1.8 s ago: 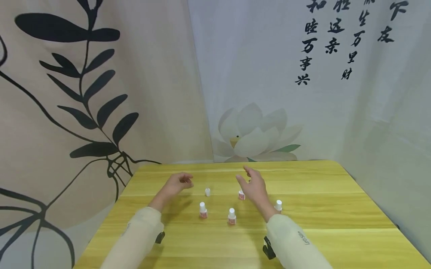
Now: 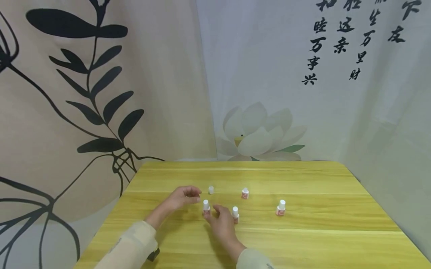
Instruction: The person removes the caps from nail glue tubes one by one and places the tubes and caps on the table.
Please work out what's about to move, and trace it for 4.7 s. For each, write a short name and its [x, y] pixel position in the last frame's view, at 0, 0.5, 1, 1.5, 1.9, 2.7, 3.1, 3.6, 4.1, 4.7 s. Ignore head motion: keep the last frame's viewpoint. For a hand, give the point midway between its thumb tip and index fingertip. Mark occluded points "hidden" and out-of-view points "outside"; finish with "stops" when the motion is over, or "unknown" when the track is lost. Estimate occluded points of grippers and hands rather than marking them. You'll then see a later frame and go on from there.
left hand: [197, 196] [200, 200] stops

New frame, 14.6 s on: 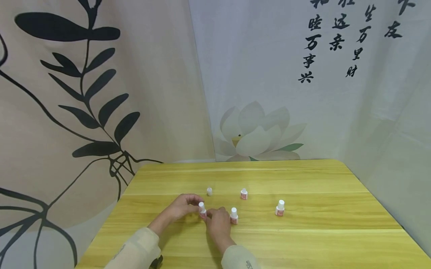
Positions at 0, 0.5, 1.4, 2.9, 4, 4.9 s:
white nail glue cap with brush: [201, 205] [201, 204] [201, 203] [201, 200] [197, 198] [193, 199]
left hand: [199, 205] [199, 206] [199, 205] [198, 201] [194, 198] [189, 198]

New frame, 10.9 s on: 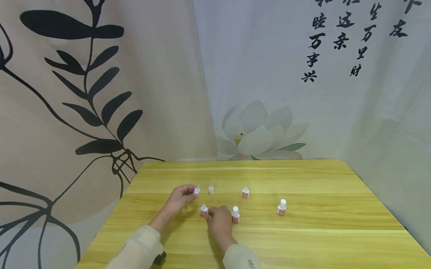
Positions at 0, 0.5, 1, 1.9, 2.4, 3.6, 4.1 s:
white nail glue cap with brush: [197, 191] [197, 191] [197, 191] [196, 191] [195, 192] [191, 199] [192, 202]
left hand: [194, 193] [194, 194] [195, 193] [193, 193] [192, 194] [188, 201] [189, 204]

